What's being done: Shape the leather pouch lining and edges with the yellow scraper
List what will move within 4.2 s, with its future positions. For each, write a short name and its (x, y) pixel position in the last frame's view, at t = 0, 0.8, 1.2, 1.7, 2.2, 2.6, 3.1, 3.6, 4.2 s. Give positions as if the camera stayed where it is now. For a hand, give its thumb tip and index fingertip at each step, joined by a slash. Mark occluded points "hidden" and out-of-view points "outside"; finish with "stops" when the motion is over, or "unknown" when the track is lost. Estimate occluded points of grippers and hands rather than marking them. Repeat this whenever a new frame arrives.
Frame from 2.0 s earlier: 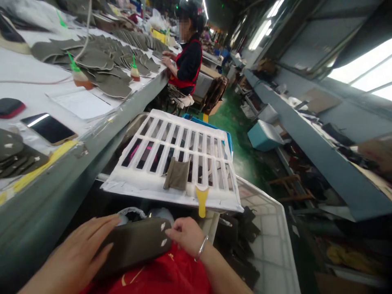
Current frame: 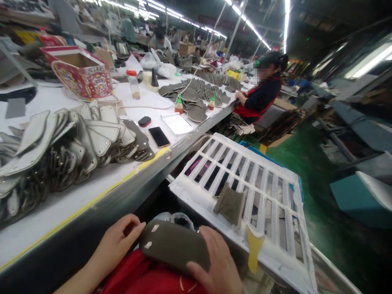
left hand: (148, 228)/(143, 233) (149, 228)/(139, 237) (150, 228)/(144, 227) (156, 262)/(169, 221) (157, 259)/(171, 224) (159, 262)/(171, 224) (162, 267)/(174, 227) (168, 267)/(181, 230) (151, 234)/(146, 231)
right hand: (192, 263)/(201, 231) (152, 259)/(163, 222) (157, 265)/(156, 239) (184, 283)/(194, 237) (175, 272)/(184, 230) (182, 276)/(189, 232) (226, 267)/(228, 263) (215, 260)/(216, 244) (178, 244)/(182, 234)

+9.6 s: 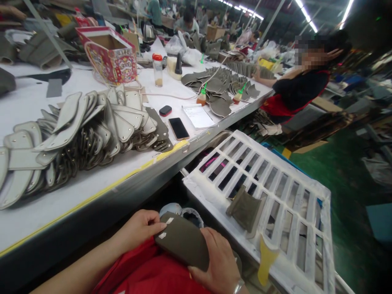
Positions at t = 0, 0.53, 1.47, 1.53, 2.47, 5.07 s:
olive leather panel with white tabs: (192, 246) (191, 244) (193, 240) (192, 241) (189, 242) (204, 261)
left hand: (167, 224)/(155, 232) (167, 225)/(154, 232) (167, 225)/(160, 219) stops
right hand: (195, 269)/(200, 232) (193, 270)/(201, 231) (184, 268)/(198, 222) (180, 262)/(192, 220) (169, 243)/(174, 219) (201, 292)/(208, 255)

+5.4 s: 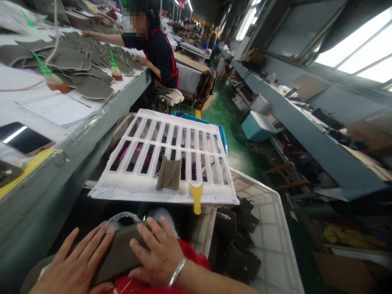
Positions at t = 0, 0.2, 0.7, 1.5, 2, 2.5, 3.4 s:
olive leather panel with white tabs: (110, 257) (95, 260) (93, 265) (103, 261) (106, 254) (101, 259) (94, 272)
left hand: (115, 278)/(116, 235) (138, 269)/(137, 227) (155, 253)/(152, 221) (82, 266)/(80, 228) (91, 245)/(102, 224) (41, 274)/(63, 255) (43, 289)/(62, 259)
right hand: (128, 281)/(131, 242) (143, 265)/(146, 241) (158, 235)/(155, 223) (124, 253)/(132, 221) (107, 228)/(114, 230) (127, 255)/(123, 240) (107, 256)/(122, 234)

